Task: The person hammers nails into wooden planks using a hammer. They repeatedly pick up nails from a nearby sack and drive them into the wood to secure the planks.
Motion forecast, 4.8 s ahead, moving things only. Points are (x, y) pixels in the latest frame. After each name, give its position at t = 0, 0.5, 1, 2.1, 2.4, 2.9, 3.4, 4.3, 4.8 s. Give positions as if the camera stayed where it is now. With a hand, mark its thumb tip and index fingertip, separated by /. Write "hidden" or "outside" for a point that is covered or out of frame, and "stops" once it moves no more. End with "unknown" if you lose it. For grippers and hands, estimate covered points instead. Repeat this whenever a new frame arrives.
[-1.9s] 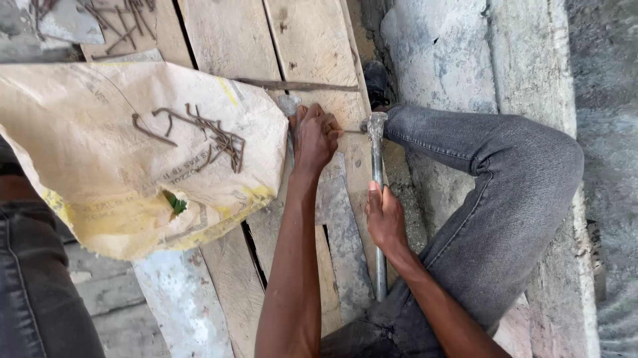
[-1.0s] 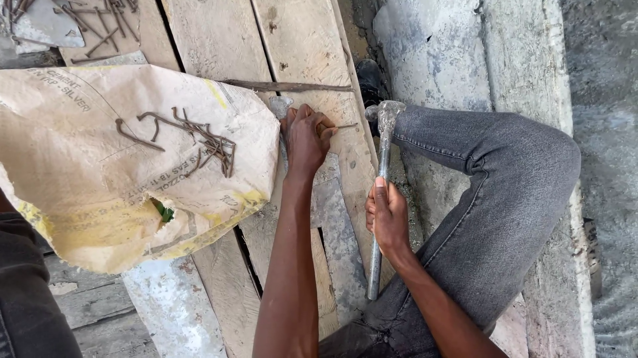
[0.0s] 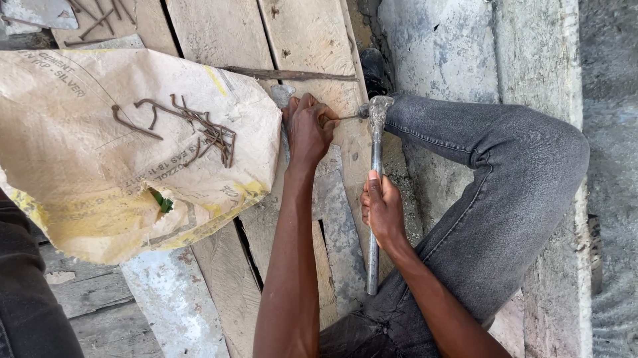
metal claw hammer: (376, 175) (376, 179) (376, 179) (373, 177) (372, 178) (384, 175) (386, 171) (394, 174) (381, 175)
right hand: (373, 172)/(366, 191) (377, 176)/(368, 194) (374, 177)/(367, 195) (373, 175)/(365, 194) (370, 175)/(363, 194) (377, 181)/(368, 191) (381, 179)/(371, 192) (394, 169)/(385, 190) (378, 173)/(372, 194)

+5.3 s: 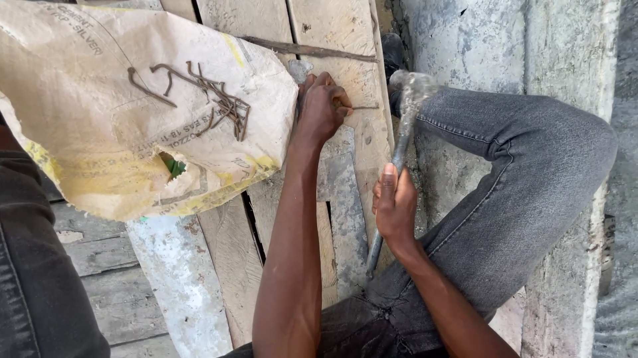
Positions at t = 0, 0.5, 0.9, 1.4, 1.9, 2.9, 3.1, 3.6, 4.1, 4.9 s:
metal claw hammer: (398, 161) (428, 149) (406, 167) (400, 161) (397, 160) (383, 169) (399, 158) (401, 163) (389, 165) (401, 160)
right hand: (394, 168)/(382, 185) (415, 164)/(399, 175) (404, 164)/(393, 183) (398, 160)/(389, 180) (395, 158)/(385, 177) (376, 170)/(372, 189) (397, 168)/(382, 184) (399, 164)/(387, 185) (385, 167)/(376, 186) (400, 161)/(389, 181)

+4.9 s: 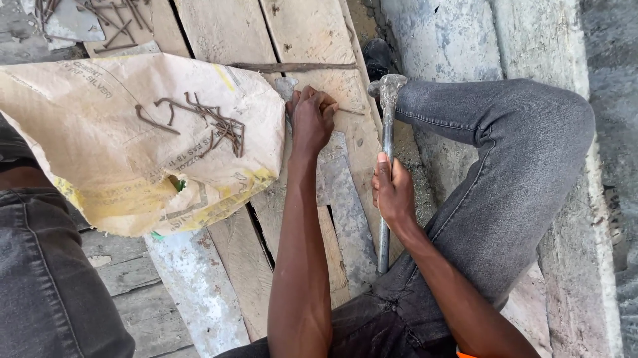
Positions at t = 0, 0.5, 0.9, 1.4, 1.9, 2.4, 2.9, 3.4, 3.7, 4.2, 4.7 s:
metal claw hammer: (387, 155) (383, 153) (393, 154) (394, 156) (380, 164) (390, 156) (397, 158) (388, 158) (368, 169) (386, 172) (365, 164)
left hand: (337, 106)/(334, 108) (339, 98)/(334, 99) (339, 97)/(335, 98) (338, 100)/(332, 100) (337, 103)/(333, 102) (336, 112)/(335, 108) (338, 111)/(336, 109) (336, 109)/(332, 108) (335, 109)/(333, 108) (332, 104)/(333, 107) (125, 20)/(140, 24)
right hand: (386, 156)/(379, 177) (377, 168)/(370, 184) (391, 156)/(381, 177) (391, 157)/(384, 178) (379, 161)/(372, 181) (386, 162)/(377, 183) (391, 166)/(381, 183) (381, 166)/(374, 187) (363, 167)/(361, 191) (382, 161)/(378, 183) (358, 164)/(359, 184)

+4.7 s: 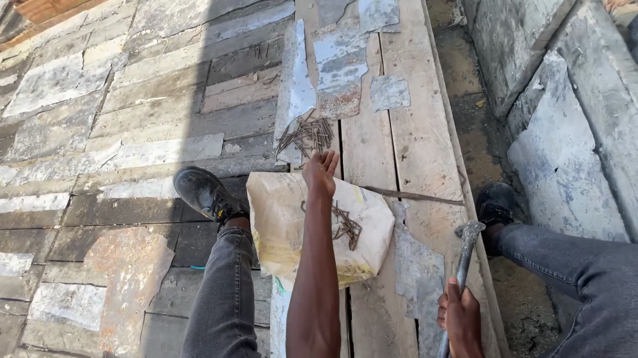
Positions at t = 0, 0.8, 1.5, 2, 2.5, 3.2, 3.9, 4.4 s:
metal claw hammer: (460, 280) (478, 294) (443, 277) (443, 272) stops
left hand: (316, 152)/(322, 154) (19, 137)/(55, 136) (317, 204)/(300, 217) (326, 204)/(306, 215) (308, 179)/(300, 187) (331, 222)/(328, 218) (325, 217)/(321, 215) (345, 205)/(345, 200)
right hand: (452, 278)/(450, 297) (467, 283)/(458, 297) (436, 268)/(437, 289) (435, 267)/(437, 287) (438, 269)/(433, 284) (435, 267)/(431, 284) stops

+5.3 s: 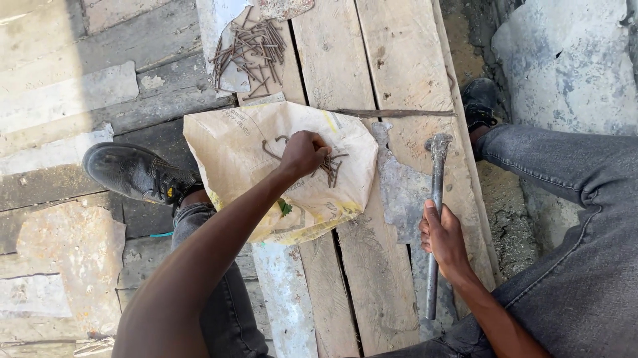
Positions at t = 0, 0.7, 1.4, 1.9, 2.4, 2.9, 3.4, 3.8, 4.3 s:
metal claw hammer: (436, 209) (434, 212) (435, 225) (447, 215) (491, 216) outside outside outside outside
rusty nail: hidden (343, 147) (408, 209) (486, 224) (609, 248) outside outside outside outside
left hand: (329, 151)/(328, 151) (350, 150)/(344, 147) (399, 201)/(398, 196) unknown
right hand: (429, 201)/(426, 220) (429, 205)/(424, 224) (422, 212)/(412, 223) (426, 218)/(430, 226) (481, 211)/(463, 226) outside outside outside outside

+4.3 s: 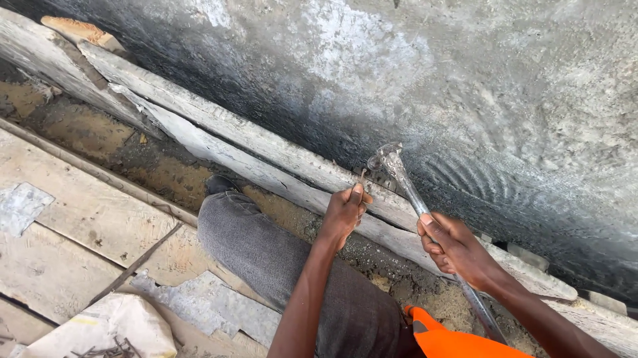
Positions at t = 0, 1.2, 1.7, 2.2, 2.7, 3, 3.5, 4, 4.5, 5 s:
metal claw hammer: (429, 221) (439, 205) (455, 193) (462, 189) (480, 174) (442, 213) (431, 216) (424, 217) (439, 194) (445, 222)
rusty nail: (361, 178) (361, 180) (362, 181) (363, 179) (362, 180) (363, 178) (360, 180) (364, 180) (362, 175) (381, 191)
left hand: (356, 185)/(373, 201) (354, 188)/(364, 204) (357, 189)/(365, 202) (359, 190)/(365, 198) (358, 190)/(364, 199) (362, 191)/(365, 207) (360, 193)/(366, 199) (360, 189)/(367, 207) (357, 188)/(362, 203) (383, 201)/(387, 214)
right hand: (429, 218)/(419, 238) (445, 204)/(429, 223) (460, 193)/(450, 216) (459, 196)/(452, 219) (480, 180)/(467, 208) (434, 208)/(440, 238) (433, 214)/(432, 228) (435, 211)/(436, 232) (439, 198)/(438, 227) (441, 220)/(446, 246)

